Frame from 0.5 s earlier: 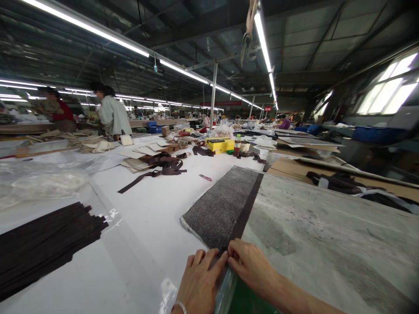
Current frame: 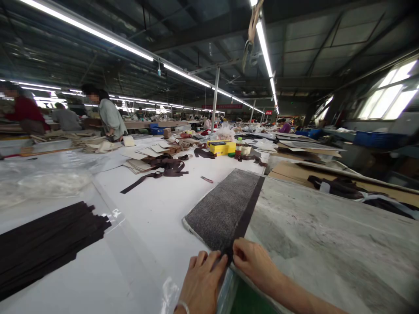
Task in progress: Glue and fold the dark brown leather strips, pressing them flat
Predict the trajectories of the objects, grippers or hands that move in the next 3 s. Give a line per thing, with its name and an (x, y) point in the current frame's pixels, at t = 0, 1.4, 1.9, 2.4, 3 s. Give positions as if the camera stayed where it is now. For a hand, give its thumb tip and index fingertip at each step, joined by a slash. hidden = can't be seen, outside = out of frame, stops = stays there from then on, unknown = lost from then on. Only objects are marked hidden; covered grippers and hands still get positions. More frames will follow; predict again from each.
dark brown leather strip: (249, 211) hidden (286, 120) (248, 158) hidden
left hand: (218, 274)/(229, 256) (214, 279)/(228, 258) (214, 280)/(228, 259) (196, 260)/(203, 247) unknown

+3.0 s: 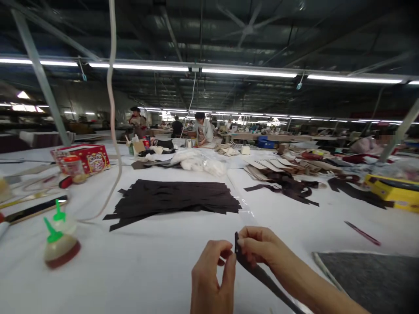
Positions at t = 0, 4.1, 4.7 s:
dark brown leather strip: (278, 292) (195, 302) (192, 292)
right hand: (239, 244)/(242, 250) (285, 275)/(270, 264) (134, 293)/(127, 293)

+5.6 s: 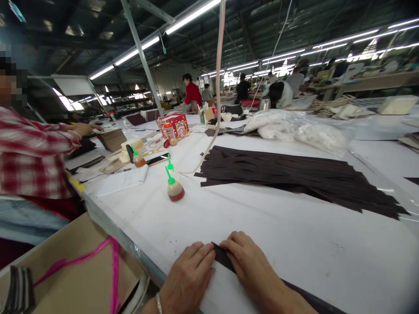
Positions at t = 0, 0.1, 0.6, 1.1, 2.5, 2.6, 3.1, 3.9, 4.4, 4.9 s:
dark brown leather strip: (301, 294) (301, 294) (298, 294) (308, 297) outside outside outside outside outside outside
left hand: (210, 267)/(219, 254) (210, 267)/(218, 254) (207, 265)/(217, 252) (205, 265)/(218, 258) (218, 262)/(240, 263) (228, 264)/(248, 267) (268, 300)/(296, 290) (283, 307)/(321, 309) outside outside
right hand: (230, 251)/(218, 251) (229, 251)/(218, 252) (229, 261)/(216, 250) (236, 258)/(218, 242) (310, 307)/(299, 312) (320, 312)/outside outside outside outside outside

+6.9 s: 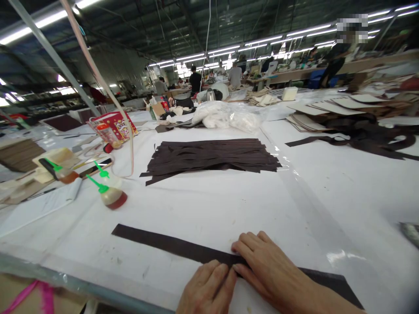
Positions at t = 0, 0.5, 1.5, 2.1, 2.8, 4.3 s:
dark brown leather strip: (230, 260) (226, 256) (221, 258) (222, 258) (226, 257) (226, 258)
left hand: (223, 283)/(234, 272) (217, 284)/(223, 266) (218, 288)/(223, 266) (200, 257)/(210, 246) (197, 261)/(218, 245) (218, 261)/(246, 255)
right hand: (240, 261)/(236, 259) (238, 242)/(235, 251) (221, 245)/(218, 251) (229, 257)/(221, 253) (242, 260)/(241, 262) (308, 277)/(302, 279)

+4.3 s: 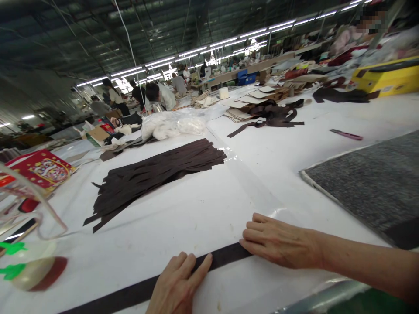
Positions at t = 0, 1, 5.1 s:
dark brown leather strip: (190, 270) (215, 261) hidden
left hand: (187, 277)/(210, 255) (216, 262)/(236, 242) unknown
right hand: (252, 247)/(251, 250) (286, 239)/(281, 242) (397, 211)/(376, 208)

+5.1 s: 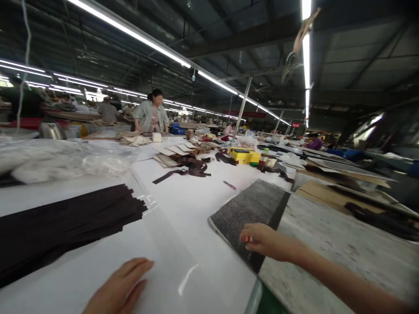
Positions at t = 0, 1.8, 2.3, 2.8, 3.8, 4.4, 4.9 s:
dark brown leather strip: (276, 218) hidden hidden (185, 275) hidden outside outside

